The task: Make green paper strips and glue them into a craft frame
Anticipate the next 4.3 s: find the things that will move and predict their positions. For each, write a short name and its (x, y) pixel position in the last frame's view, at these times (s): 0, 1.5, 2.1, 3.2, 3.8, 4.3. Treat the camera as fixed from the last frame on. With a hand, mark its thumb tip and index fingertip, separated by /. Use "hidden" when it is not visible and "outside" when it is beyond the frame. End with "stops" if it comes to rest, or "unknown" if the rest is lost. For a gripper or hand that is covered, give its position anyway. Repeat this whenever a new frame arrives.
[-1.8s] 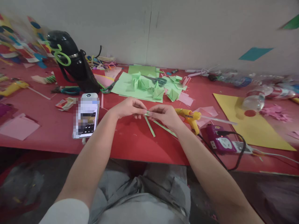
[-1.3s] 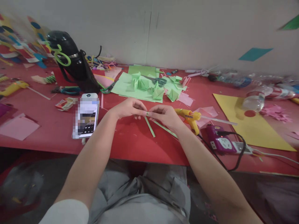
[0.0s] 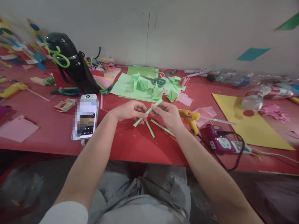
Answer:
narrow green paper strip: (148, 113) (144, 128) (174, 132) (152, 120) stops
left hand: (151, 117)/(149, 115) (146, 142)/(146, 113) (160, 124)/(163, 127) (155, 127)/(154, 103) (153, 127)/(151, 105) (153, 126)/(150, 106)
right hand: (152, 105)/(152, 108) (141, 120)/(142, 117) (169, 123)/(171, 125) (150, 109)/(149, 112) (147, 110)/(147, 111) (151, 113)/(146, 108)

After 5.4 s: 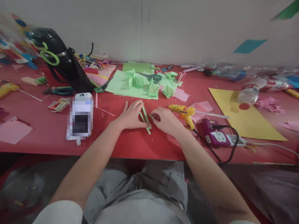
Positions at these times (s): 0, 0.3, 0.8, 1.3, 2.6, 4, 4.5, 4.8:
narrow green paper strip: (154, 119) (154, 116) (159, 122) (167, 133) stops
yellow hot glue gun: (185, 112) (185, 112) (185, 112) (184, 112) (158, 101) (162, 111) (165, 115) (166, 116)
right hand: (154, 119)/(152, 119) (158, 114)/(153, 113) (163, 123)/(162, 124) (184, 127)/(193, 127) (156, 107)/(156, 105) (162, 117)/(164, 119) (165, 122)/(165, 124) (165, 123)/(165, 125)

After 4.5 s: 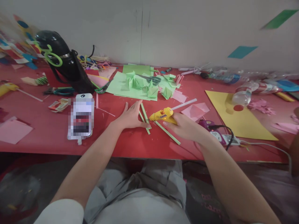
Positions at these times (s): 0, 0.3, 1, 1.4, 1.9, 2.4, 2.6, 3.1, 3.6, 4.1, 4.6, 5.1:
yellow hot glue gun: (164, 115) (165, 117) (167, 122) (186, 110) (183, 108) stops
right hand: (164, 122)/(164, 124) (164, 123)/(164, 125) (166, 129)/(171, 133) (180, 118)/(182, 119) (176, 113)/(183, 113) (189, 126)/(190, 119) (173, 125)/(164, 123) (155, 120)/(145, 117) (155, 120)/(145, 117) (154, 119)/(145, 116) (155, 115)/(146, 110) (154, 116)/(147, 114)

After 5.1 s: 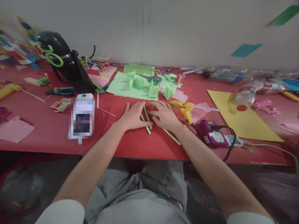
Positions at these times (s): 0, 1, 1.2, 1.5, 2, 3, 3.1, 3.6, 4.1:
right hand: (154, 116)/(147, 114) (150, 112)/(147, 114) (150, 112)/(149, 115) (150, 112)/(148, 114) (151, 109)/(148, 110) (150, 107)/(150, 110) (152, 105)/(152, 108) (148, 110)/(147, 112) (150, 108)/(149, 110)

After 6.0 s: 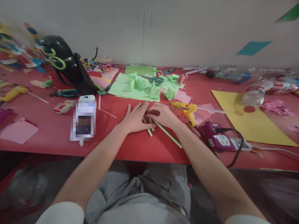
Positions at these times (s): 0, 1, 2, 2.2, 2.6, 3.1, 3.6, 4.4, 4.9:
small folded green paper piece: (155, 92) (155, 92) (153, 91) (149, 92) (152, 92) (149, 98) (156, 97) (157, 90) hidden
light green paper sheet: (133, 88) (133, 88) (133, 88) (133, 88) (133, 88) (133, 88) (133, 88) (135, 88) (136, 82)
left hand: (154, 125)/(151, 103) (143, 104)/(142, 101) (137, 101)/(139, 93) (144, 100)/(144, 92) (149, 90)/(150, 90) (145, 97)/(148, 98) (131, 95)/(132, 89) (121, 86)/(117, 83) (130, 85)/(126, 75)
right hand: (148, 115)/(148, 114) (148, 109)/(156, 116) (153, 92)/(150, 93) (153, 91)/(154, 90) (155, 95)/(156, 88) (150, 97)/(150, 97) (154, 97)/(151, 97) (146, 102)/(145, 97) (145, 101)/(143, 96)

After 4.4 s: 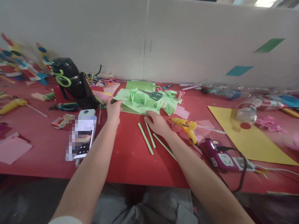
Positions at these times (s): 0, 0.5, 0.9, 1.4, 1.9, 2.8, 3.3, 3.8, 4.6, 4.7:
light green paper sheet: (136, 103) (137, 98) (132, 83) (123, 74) (146, 132) (144, 142) (144, 138) (147, 126) (143, 130) (142, 130)
left hand: (122, 101)/(119, 98) (131, 101)/(128, 91) (130, 91)/(121, 73) (111, 73)/(98, 53) (128, 108)/(122, 97) (146, 112)/(145, 105) (131, 98)/(144, 102) (134, 114)/(130, 101) (133, 108)/(133, 103) (134, 103)/(137, 102)
right hand: (146, 117)/(145, 112) (145, 117)/(144, 111) (146, 116)/(146, 106) (156, 107)/(141, 108) (162, 108)/(159, 109) (146, 115)/(147, 100) unknown

